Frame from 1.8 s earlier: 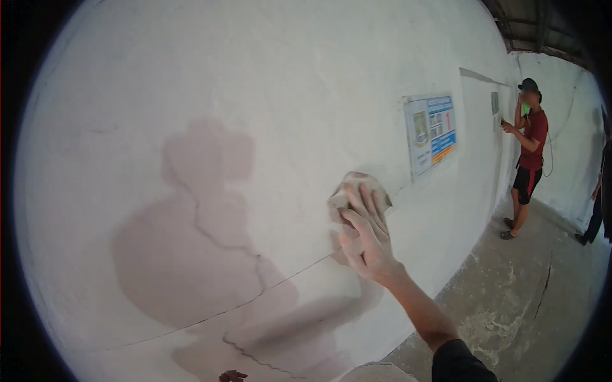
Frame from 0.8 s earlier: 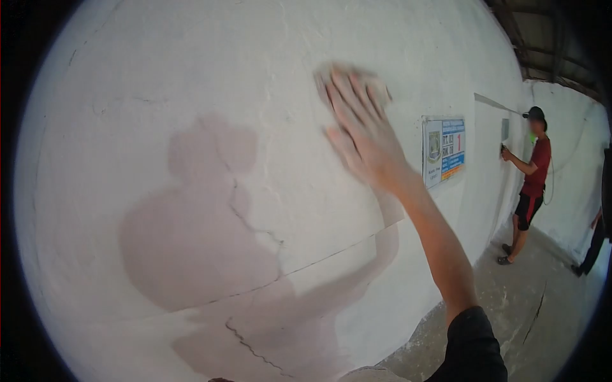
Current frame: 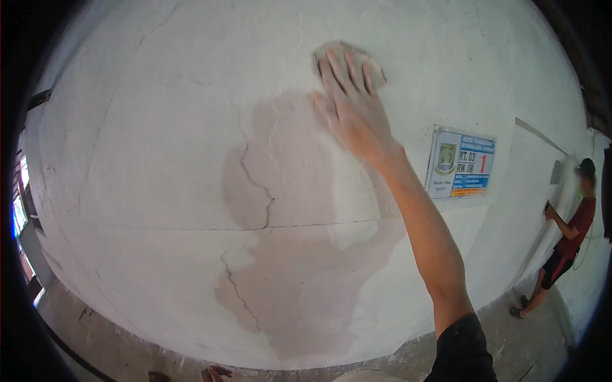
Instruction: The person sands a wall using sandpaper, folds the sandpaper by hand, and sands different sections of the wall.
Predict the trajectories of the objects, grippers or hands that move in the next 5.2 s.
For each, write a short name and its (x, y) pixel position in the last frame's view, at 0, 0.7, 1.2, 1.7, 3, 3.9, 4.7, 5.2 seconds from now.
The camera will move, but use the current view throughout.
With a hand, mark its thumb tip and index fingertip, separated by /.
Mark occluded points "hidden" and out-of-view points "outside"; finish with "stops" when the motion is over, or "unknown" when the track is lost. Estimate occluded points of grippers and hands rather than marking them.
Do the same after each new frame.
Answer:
folded gray sandpaper: (349, 67) (309, 100) (326, 324) hidden hidden hidden hidden hidden
left hand: (209, 370)/(224, 373) (193, 360)/(201, 360) outside/(266, 378) unknown
right hand: (313, 107)/(323, 69) (268, 105)/(282, 68) (332, 316)/(343, 301) unknown

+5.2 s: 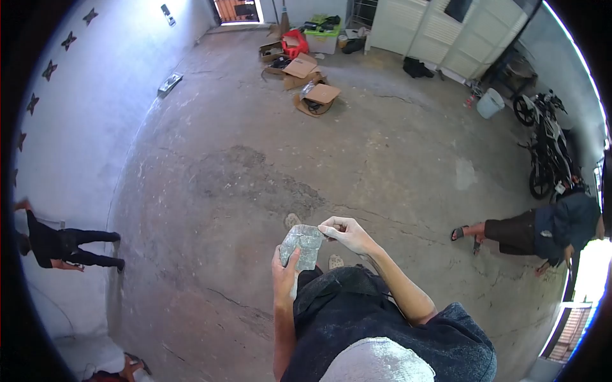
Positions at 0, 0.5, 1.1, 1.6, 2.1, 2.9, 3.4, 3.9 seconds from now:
folded gray sandpaper: (301, 247) (237, 151) (205, 88) (179, 60) (166, 43) (166, 24) (166, 13) outside
left hand: (296, 247)/(294, 243) (237, 148)/(241, 150) (206, 85)/(206, 88) (177, 60)/(180, 64) (167, 41)/(168, 43) (167, 22)/(166, 24) (167, 10)/(167, 10) outside
right hand: (321, 228)/(319, 230) (251, 132)/(255, 134) (213, 75)/(215, 77) (184, 50)/(187, 51) (172, 36)/(174, 37) (170, 20)/(171, 20) (172, 8)/(171, 11) (179, 0)/outside

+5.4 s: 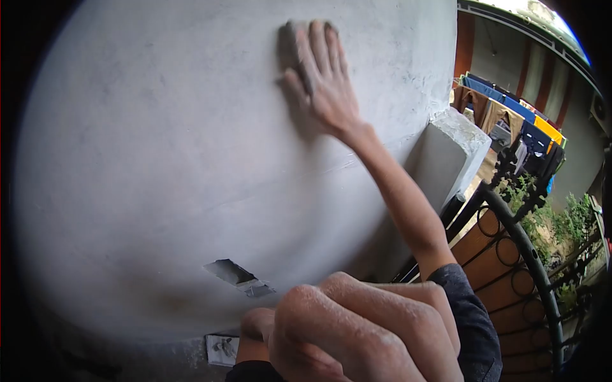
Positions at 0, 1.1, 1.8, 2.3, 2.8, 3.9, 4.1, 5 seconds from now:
folded gray sandpaper: (311, 48) (427, 17) (390, 82) (340, 110) (235, 103) outside (241, 87) outside
left hand: outside (175, 251)/(161, 239) (207, 221)/(161, 211) (212, 236)/(165, 223) (223, 268)/(185, 260) (241, 303)/(210, 298) (250, 306)/(218, 302) (251, 310)/(222, 307)
right hand: (286, 69)/(308, 23) (397, 23)/(424, 6) (366, 92)/(390, 59) (311, 132)/(330, 87) (235, 128)/(224, 81) (215, 49)/outside (228, 122)/(225, 73) (219, 10)/outside

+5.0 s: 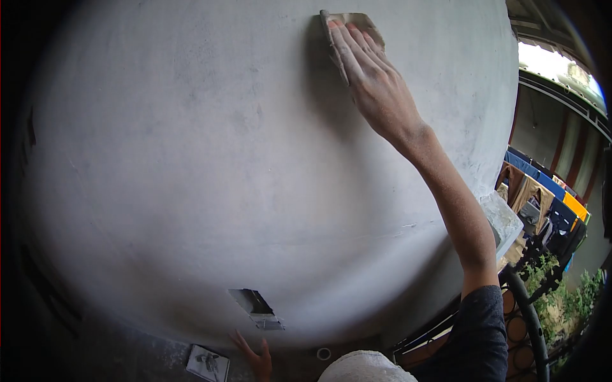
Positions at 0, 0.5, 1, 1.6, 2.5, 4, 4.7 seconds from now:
folded gray sandpaper: (353, 40) (345, 107) (331, 131) (377, 34) (279, 76) (282, 100) (230, 139)
left hand: (264, 342)/(235, 332) (272, 339)/(242, 327) (271, 339)/(242, 328) (264, 345)/(236, 336) (249, 349)/(220, 339) (221, 339)/(198, 325) (218, 333)/(195, 319)
right hand: (335, 64)/(331, 27) (329, 148)/(314, 114) (327, 162)/(303, 139) (363, 82)/(342, 53) (275, 148)/(250, 114) (253, 141)/(257, 97) (214, 172)/(207, 132)

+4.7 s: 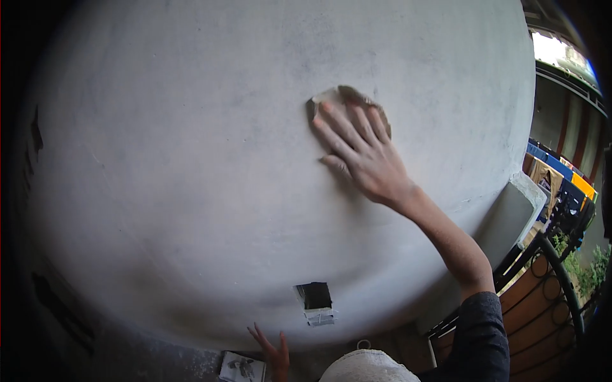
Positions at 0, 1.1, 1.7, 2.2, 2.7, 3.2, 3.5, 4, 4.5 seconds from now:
folded gray sandpaper: (348, 115) (317, 129) (330, 73) (285, 33) (228, 156) (204, 65) (190, 81) (233, 112) (351, 197)
left hand: (283, 335)/(254, 324) (270, 341)/(243, 333) (268, 342)/(239, 334) (264, 345)/(236, 338) (263, 349)/(240, 342) (259, 353)/(236, 347) (258, 360)/(235, 355) (259, 367)/(236, 365) (284, 364)/(258, 360)
right hand: (325, 149)/(319, 106) (286, 175)/(285, 120) (295, 134)/(298, 79) (251, 112)/(245, 51) (233, 203)/(205, 158) (189, 136)/(176, 88) (184, 128)/(169, 84) (228, 195)/(206, 146) (342, 227)/(337, 191)

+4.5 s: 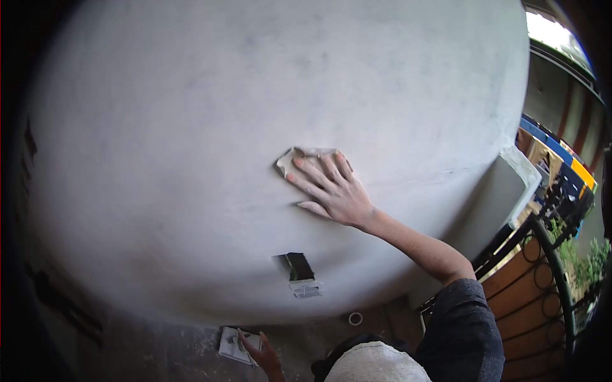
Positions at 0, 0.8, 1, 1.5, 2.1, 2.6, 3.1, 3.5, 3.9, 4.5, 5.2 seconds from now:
folded gray sandpaper: (312, 165) (492, 123) (481, 153) (461, 141) (258, 181) (203, 211) (145, 246) (86, 198) (90, 130) (96, 135) (88, 130)
left hand: (264, 335)/(240, 331) (343, 333)/(318, 326) (343, 339)/(317, 334) (323, 348)/(295, 346) (226, 342)/(207, 336) (195, 305)/(186, 290) (156, 254)/(142, 242) (92, 196)/(87, 201) (106, 131)/(99, 115) (115, 150)/(113, 136) (105, 140)/(101, 123)
right hand: (304, 196)/(296, 159) (464, 140)/(482, 120) (458, 163)/(476, 143) (429, 158)/(453, 134) (226, 208)/(243, 176) (207, 229)/(192, 214) (159, 253)/(152, 245) (141, 134)/(127, 117) outside unknown

